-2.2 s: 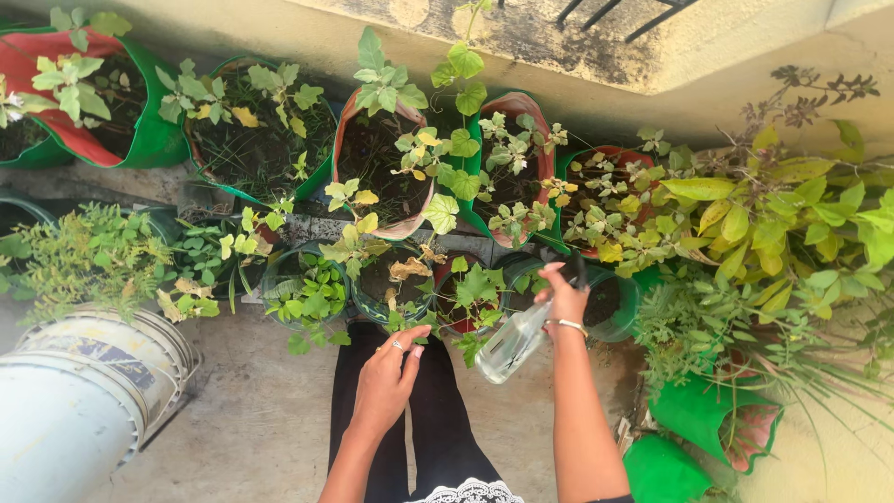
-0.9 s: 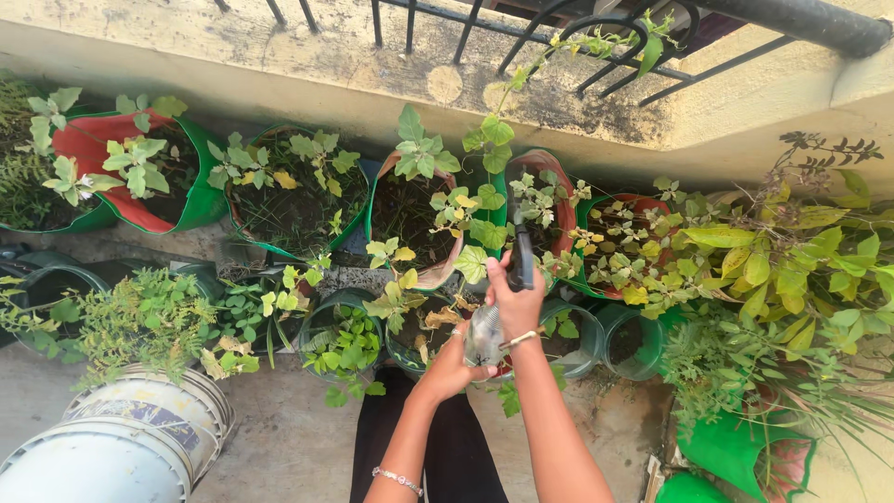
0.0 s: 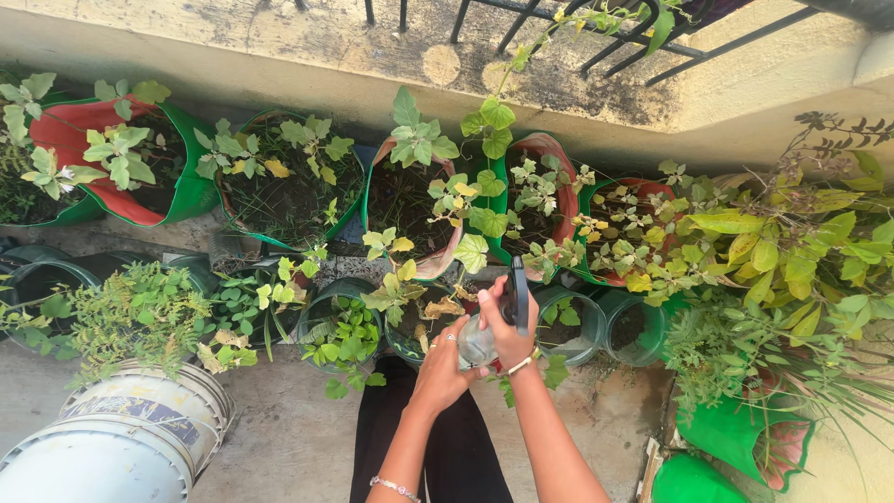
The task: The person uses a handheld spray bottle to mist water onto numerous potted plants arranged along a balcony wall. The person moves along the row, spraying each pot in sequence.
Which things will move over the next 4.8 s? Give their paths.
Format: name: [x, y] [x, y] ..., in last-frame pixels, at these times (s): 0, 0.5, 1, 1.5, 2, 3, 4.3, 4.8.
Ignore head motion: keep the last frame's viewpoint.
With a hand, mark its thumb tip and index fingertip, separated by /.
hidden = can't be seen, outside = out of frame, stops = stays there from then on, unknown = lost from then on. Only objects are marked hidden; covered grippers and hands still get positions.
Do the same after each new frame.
clear spray bottle with black nozzle: [483, 334] [479, 339] [481, 356] [483, 380] [455, 376] [465, 319] [453, 295] [480, 330]
left hand: [488, 375]/[464, 317] [481, 373]/[458, 320] [487, 383]/[456, 340] [496, 414]/[462, 367] [482, 405]/[436, 362] [412, 387]/[405, 353] [386, 365]/[382, 333] [390, 367]/[388, 336]
right hand: [481, 294]/[493, 289] [497, 332]/[497, 303] [490, 330]/[513, 312] [466, 332]/[490, 299] [425, 337]/[437, 318] [441, 250]/[454, 251] [428, 234]/[437, 230] [464, 267]/[472, 271]

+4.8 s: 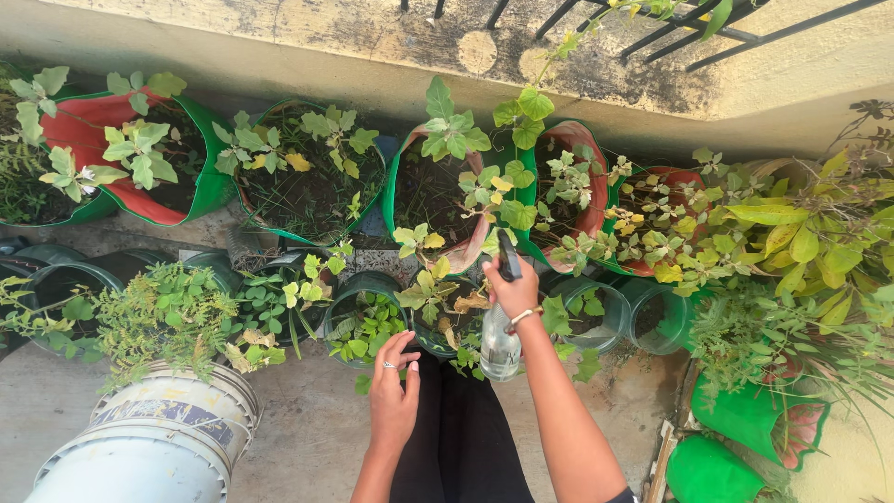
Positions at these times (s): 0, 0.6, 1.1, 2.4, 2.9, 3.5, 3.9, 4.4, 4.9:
clear spray bottle with black nozzle: [501, 327] [522, 334] [526, 340] [559, 404] [541, 354] [543, 367] [547, 382] [554, 405] [518, 453]
left hand: [414, 365]/[412, 333] [427, 370]/[425, 339] [450, 375]/[449, 346] [510, 340]/[511, 332] [466, 365]/[465, 346] [467, 368]/[468, 350] [466, 368]/[474, 357] [475, 384]/[482, 373] [437, 449]/[446, 434]
right hand: [485, 263]/[493, 267] [518, 273]/[528, 274] [540, 271]/[550, 272] [528, 374]/[532, 361] [507, 293]/[517, 292] [505, 309]/[512, 296] [512, 324]/[518, 306] [513, 344]/[526, 343] [476, 401]/[484, 393]

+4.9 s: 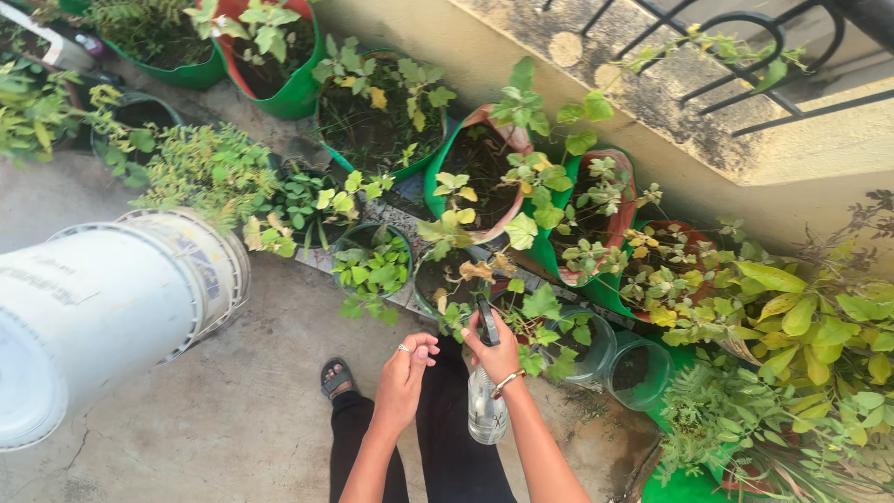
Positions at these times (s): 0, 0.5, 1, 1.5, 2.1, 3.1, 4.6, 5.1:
clear spray bottle with black nozzle: [487, 391] [412, 421] [337, 487] [319, 467] outside outside [358, 429] [369, 426]
left hand: [423, 345]/[433, 341] [316, 404]/[330, 398] [294, 479]/[299, 456] [338, 487]/[320, 426] [321, 473]/[319, 436] [303, 444]/[304, 438] [306, 363]/[307, 366] [320, 361]/[320, 366]
right hand: [465, 332]/[474, 328] [385, 349]/[398, 350] [313, 403]/[328, 401] outside/[330, 414] outside/[326, 494] outside/[309, 502] [367, 475]/[349, 399] [378, 472]/[362, 395]

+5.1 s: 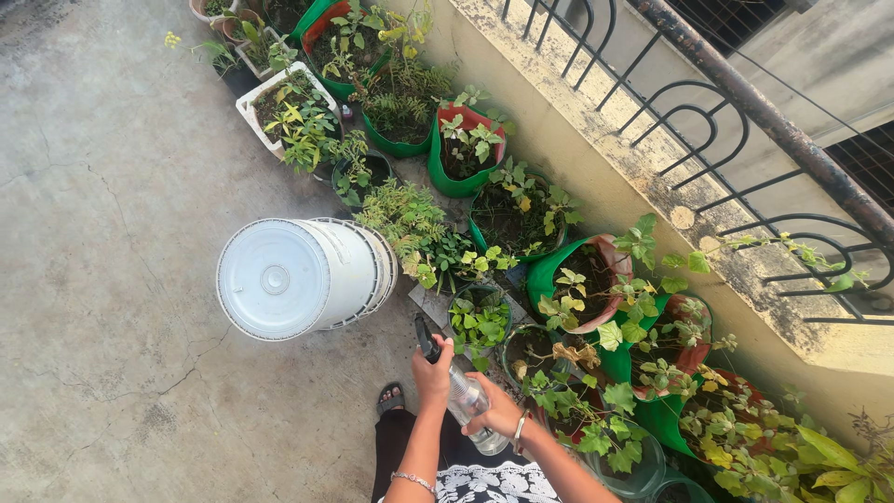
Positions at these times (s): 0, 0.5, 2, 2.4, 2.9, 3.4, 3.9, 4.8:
clear spray bottle with black nozzle: [467, 400] [466, 390] [427, 301] [434, 301] [429, 301] [444, 282] [443, 278] [427, 258]
left hand: [448, 339]/[445, 344] [465, 334]/[458, 320] [469, 254]/[459, 254] [484, 265]/[475, 263] [481, 266]/[473, 262] [496, 243]/[488, 242] [498, 246]/[492, 244] [461, 206]/[453, 204]
right hand: [467, 433]/[464, 378] [458, 422]/[465, 370] [405, 317]/[436, 293] [410, 315]/[437, 298] [405, 313]/[434, 299] [424, 288]/[450, 274] [426, 284]/[447, 270] [408, 272]/[437, 247]

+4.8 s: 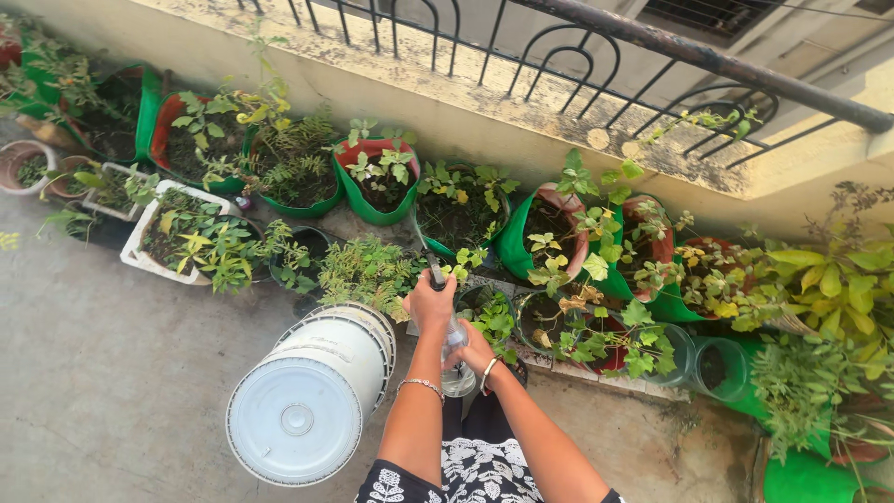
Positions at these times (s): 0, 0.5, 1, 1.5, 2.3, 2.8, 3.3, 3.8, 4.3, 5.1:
clear spray bottle with black nozzle: [453, 340] [453, 339] [457, 336] [458, 345] [501, 413] [497, 489] outside outside outside [17, 418]
left hand: [454, 275]/[442, 276] [444, 273]/[436, 279] [457, 276]/[446, 279] [452, 279]/[443, 284] [458, 358]/[452, 368] [460, 428]/[452, 428] outside outside outside [55, 375]/[63, 360]
right hand: [446, 365]/[452, 321] [448, 366]/[445, 330] [452, 364]/[451, 329] [453, 374]/[451, 332] [515, 438]/[487, 396] outside/[478, 469] outside outside outside outside/[51, 378]

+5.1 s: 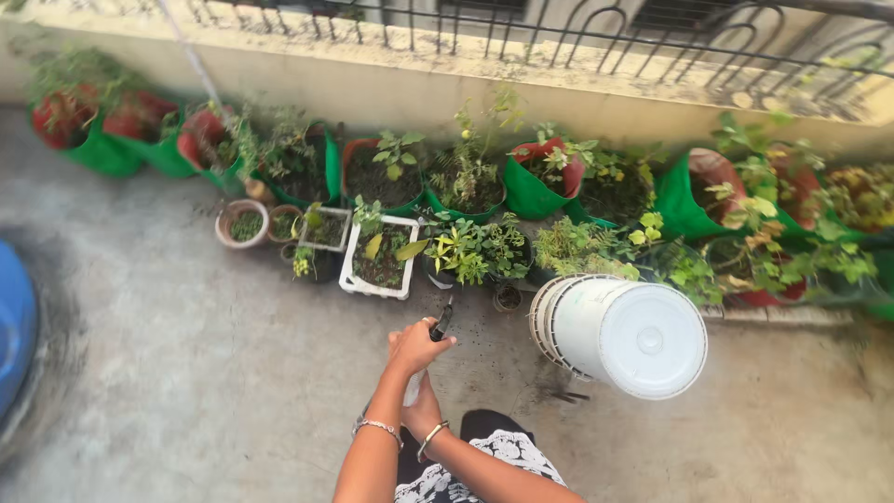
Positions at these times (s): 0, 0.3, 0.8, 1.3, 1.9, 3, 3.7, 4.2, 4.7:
clear spray bottle with black nozzle: [415, 384] [361, 344] [350, 293] [378, 281] [362, 236] [361, 204] [423, 173] [434, 195] [445, 180]
left hand: [455, 340]/[438, 335] [404, 313]/[392, 309] [390, 260]/[382, 258] [418, 259]/[418, 254] [405, 213]/[399, 209] [378, 190]/[392, 177] [414, 192]/[433, 191] [418, 208]/[430, 204] [378, 190]/[385, 192]
right hand: [380, 400]/[417, 355] [327, 345]/[361, 326] [323, 296]/[361, 282] [353, 277]/[390, 277] [340, 233]/[377, 234] [339, 202]/[372, 200] [451, 124]/[468, 126] [459, 147]/[464, 154] [462, 151]/[474, 145]

